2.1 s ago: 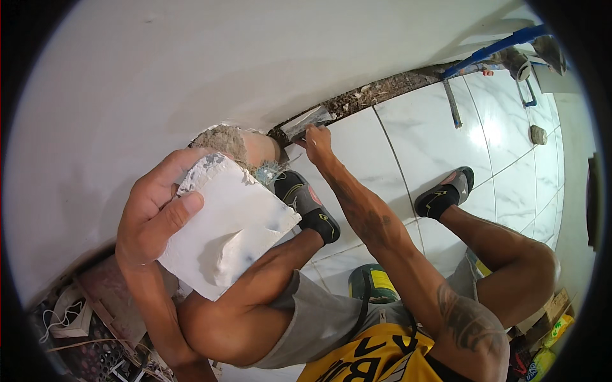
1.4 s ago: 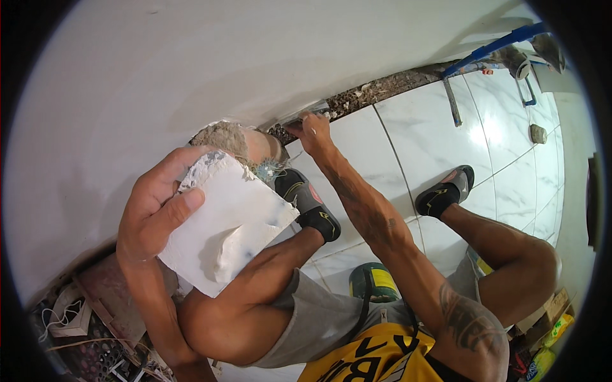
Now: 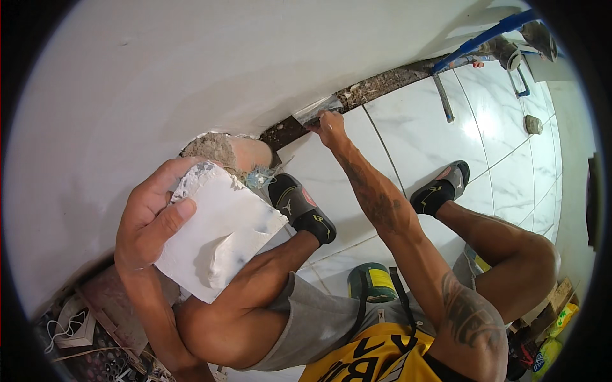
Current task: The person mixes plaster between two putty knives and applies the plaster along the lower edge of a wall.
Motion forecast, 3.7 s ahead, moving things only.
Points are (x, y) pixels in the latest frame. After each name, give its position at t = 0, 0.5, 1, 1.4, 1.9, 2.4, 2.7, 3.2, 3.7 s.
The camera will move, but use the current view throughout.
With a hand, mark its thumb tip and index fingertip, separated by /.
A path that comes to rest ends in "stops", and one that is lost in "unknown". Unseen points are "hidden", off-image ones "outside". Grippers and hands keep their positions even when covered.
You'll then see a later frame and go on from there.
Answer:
white plaster-coated putty knife: (218, 228) (210, 234) (211, 232) (210, 233) (208, 238) (207, 243) (207, 243) (207, 241) (214, 236)
gray steel putty knife with dark grip: (318, 113) (310, 108) (315, 101) (292, 132) (283, 128) (270, 123) (261, 117) (303, 132) (300, 119)
right hand: (318, 110)/(312, 110) (303, 105)/(298, 98) (319, 108)/(308, 105) (292, 136)/(288, 136) (275, 137)/(282, 135) (269, 118)/(264, 114) (262, 113)/(255, 108) (304, 134)/(300, 135) (293, 115)/(289, 115)

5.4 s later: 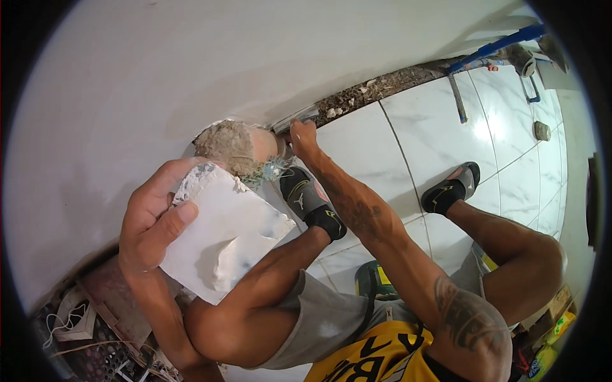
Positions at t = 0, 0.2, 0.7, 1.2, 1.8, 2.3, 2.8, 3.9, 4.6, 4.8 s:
white plaster-coated putty knife: (223, 231) (225, 231) (223, 231) (213, 224) (228, 220) (228, 225) (223, 218) (218, 224) (226, 219) (245, 210)
gray steel putty knife with dark grip: (295, 121) (291, 121) (279, 110) (329, 125) (318, 113) (306, 104) (323, 124) (290, 111) (335, 108) (355, 102)
left hand: (196, 208)/(209, 162) (192, 208)/(212, 165) (193, 210)/(208, 165) (187, 199)/(200, 153) (200, 195)/(217, 151) (201, 198)/(218, 155) (193, 190)/(206, 148) (192, 198)/(206, 152) (199, 191)/(214, 150) (212, 183)/(229, 142)
right hand: (292, 118)/(289, 123) (289, 118)/(286, 119) (283, 105)/(276, 105) (335, 128)/(328, 128) (309, 114)/(312, 116) (303, 98)/(298, 99) (320, 126)/(314, 126) (300, 115)/(291, 114) (337, 109)/(330, 112) (340, 105)/(340, 109)

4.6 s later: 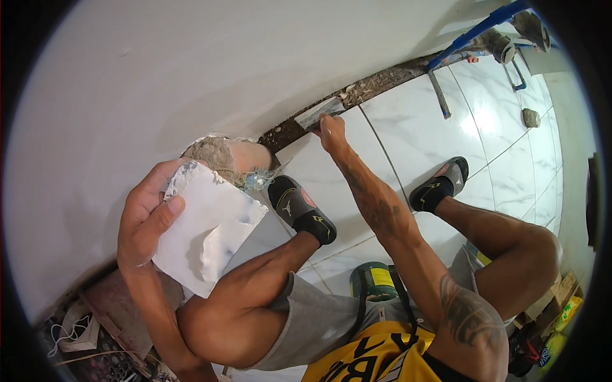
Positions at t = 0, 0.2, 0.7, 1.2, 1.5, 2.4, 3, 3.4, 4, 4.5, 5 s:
white plaster-coated putty knife: (206, 225) (222, 217) (216, 222) (210, 218) (202, 210) (198, 217) (194, 221) (189, 223) (192, 221) (197, 217) (203, 213)
gray steel putty knife with dark grip: (319, 115) (339, 107) (326, 104) (309, 87) (331, 101) (307, 110) (312, 124) (284, 138) (264, 124) (320, 128) (322, 114)
left hand: (180, 201)/(194, 164) (190, 194)/(206, 157) (188, 198)/(202, 160) (188, 189)/(200, 155) (179, 177)/(190, 144) unknown
right hand: (322, 115)/(315, 119) (325, 111)/(325, 115) (316, 104)/(318, 104) (314, 82)/(306, 79) (332, 106)/(323, 98) (286, 120)/(294, 118) (311, 129)/(304, 125) (286, 138)/(287, 141) (267, 116)/(262, 114) (322, 131)/(316, 130) (320, 114)/(315, 114)

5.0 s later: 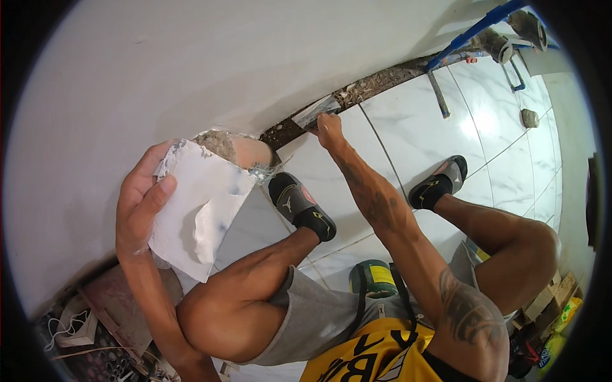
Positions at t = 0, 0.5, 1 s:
white plaster-coated putty knife: (198, 206) (197, 210) (195, 178)
gray steel putty knife with dark grip: (317, 114) (304, 106) (342, 81)
left hand: (168, 182)/(177, 144) (170, 179)/(182, 143) (172, 147)/(183, 125)
right hand: (314, 114)/(309, 113) (303, 96)/(297, 93) (358, 89)/(346, 82)

